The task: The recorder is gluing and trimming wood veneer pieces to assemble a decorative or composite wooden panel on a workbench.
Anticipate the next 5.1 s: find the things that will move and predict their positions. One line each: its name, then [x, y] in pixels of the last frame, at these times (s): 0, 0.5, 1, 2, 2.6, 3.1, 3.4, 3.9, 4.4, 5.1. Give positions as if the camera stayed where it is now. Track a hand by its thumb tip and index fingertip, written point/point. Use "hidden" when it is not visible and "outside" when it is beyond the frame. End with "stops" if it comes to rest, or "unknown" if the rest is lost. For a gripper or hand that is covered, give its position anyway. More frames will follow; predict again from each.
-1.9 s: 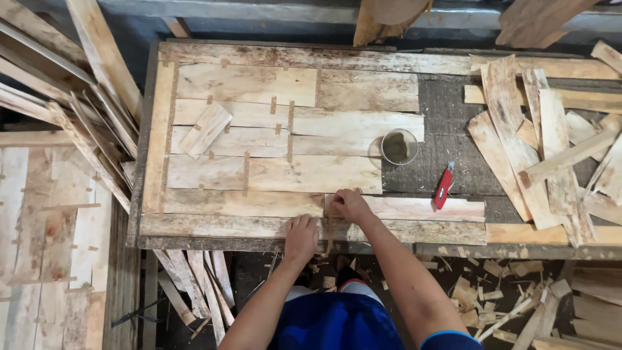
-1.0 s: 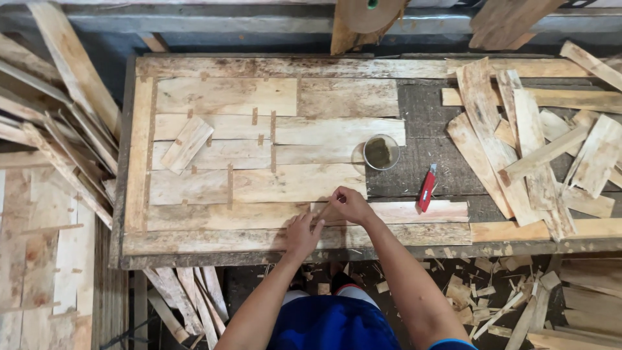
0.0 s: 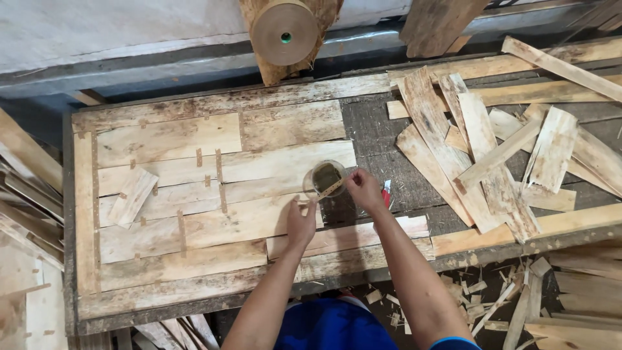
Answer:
strip of brown paper tape: [329, 190] [330, 188] [334, 178] [321, 203] [321, 208] [302, 243] [289, 265] [287, 267] [283, 269] [277, 264]
left hand: [314, 200]/[295, 191] [308, 203]/[313, 210] [325, 194]/[326, 202] [311, 231]/[314, 237] [311, 230]/[314, 239] [296, 273]/[299, 277] [283, 297]/[277, 299] [273, 281]/[260, 255] [267, 261]/[265, 256] [266, 261]/[262, 236]
right hand: [347, 179]/[349, 179] [348, 178]/[349, 178] [341, 180]/[365, 162] [336, 178]/[354, 170] [337, 185]/[342, 184] [303, 213]/[305, 213] [287, 241]/[291, 239] [285, 244]/[288, 243] [278, 240]/[281, 237] [273, 237]/[276, 234]

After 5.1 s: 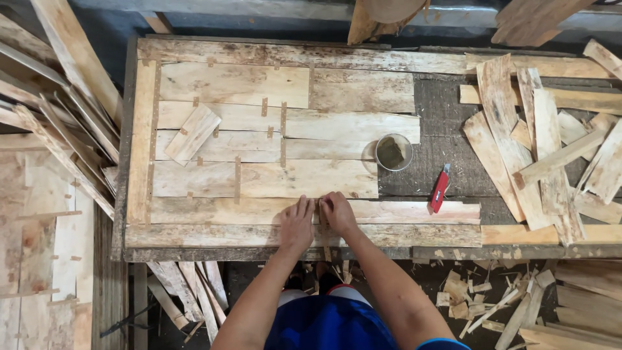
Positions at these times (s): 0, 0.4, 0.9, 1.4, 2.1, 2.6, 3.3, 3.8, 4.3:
strip of brown paper tape: [324, 229] [323, 227] [322, 221] [322, 216] stops

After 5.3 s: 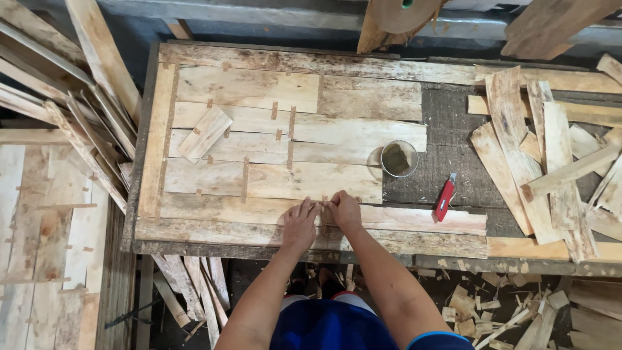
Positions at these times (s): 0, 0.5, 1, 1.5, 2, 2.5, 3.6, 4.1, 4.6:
left hand: [312, 225]/[316, 203] [311, 224]/[317, 204] [310, 225]/[318, 204] [312, 226]/[316, 205] [311, 228]/[311, 208] [316, 256]/[311, 242] [316, 257]/[317, 256] stops
right hand: [324, 201]/[336, 202] [325, 210]/[335, 203] [325, 220]/[333, 204] [327, 219]/[334, 207] [328, 210]/[333, 203] [322, 214]/[335, 206] [325, 222]/[333, 203] [324, 224]/[333, 205] [324, 230]/[332, 209]

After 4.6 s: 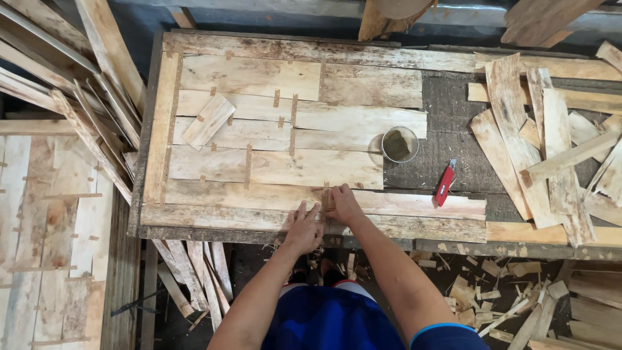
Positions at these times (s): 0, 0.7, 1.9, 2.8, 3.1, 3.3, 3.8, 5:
left hand: [317, 237]/[317, 239] [323, 240]/[320, 228] [320, 230]/[316, 230] [316, 223]/[311, 221] [317, 219]/[310, 216] [315, 215]/[309, 201] [314, 206]/[308, 206] [314, 217]/[307, 215]
right hand: [325, 215]/[332, 195] [324, 215]/[331, 196] [325, 217]/[330, 196] [329, 200]/[335, 194] [324, 189]/[330, 189] [323, 186]/[341, 187] [323, 185]/[334, 188] [321, 191]/[328, 189]

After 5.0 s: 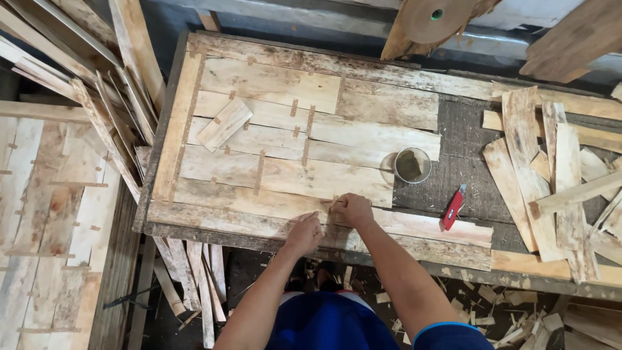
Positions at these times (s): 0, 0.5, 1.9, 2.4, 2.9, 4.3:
right hand: [332, 208]/[338, 207] [332, 225]/[342, 204] [333, 215]/[339, 209] [338, 205]/[342, 210] [336, 212]/[339, 211] [339, 242]/[340, 226]

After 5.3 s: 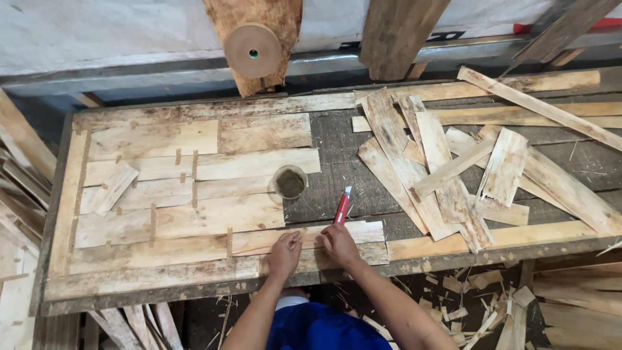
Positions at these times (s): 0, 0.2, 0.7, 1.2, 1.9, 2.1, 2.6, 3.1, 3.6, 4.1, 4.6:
bunch of long pale veneer strips: [446, 175] [446, 175] [446, 175] [446, 175] [433, 168] [434, 167] [429, 164] [427, 170] [469, 182] [482, 181] [482, 181]
short wide whitish veneer piece: [504, 166] [504, 166] [504, 166] [504, 166] [504, 166] [504, 166] [504, 166] [504, 166] [525, 156] stops
left hand: [300, 239]/[299, 232] [305, 233]/[302, 223] [307, 227]/[304, 222] [332, 213]/[330, 207] [388, 204]/[381, 198] [391, 205]/[384, 200] [382, 208]/[374, 203] [389, 192]/[381, 196] [388, 196]/[381, 196] [390, 195]/[371, 184] [371, 187]/[364, 187]
right hand: [322, 236]/[324, 234] [324, 233]/[326, 230] [330, 220]/[333, 220] [366, 207]/[369, 201] [421, 193]/[442, 173] [420, 188]/[448, 171] [424, 190]/[449, 162] [430, 175]/[440, 160] [462, 176]/[471, 166] [454, 179]/[448, 176] [399, 207]/[408, 174]

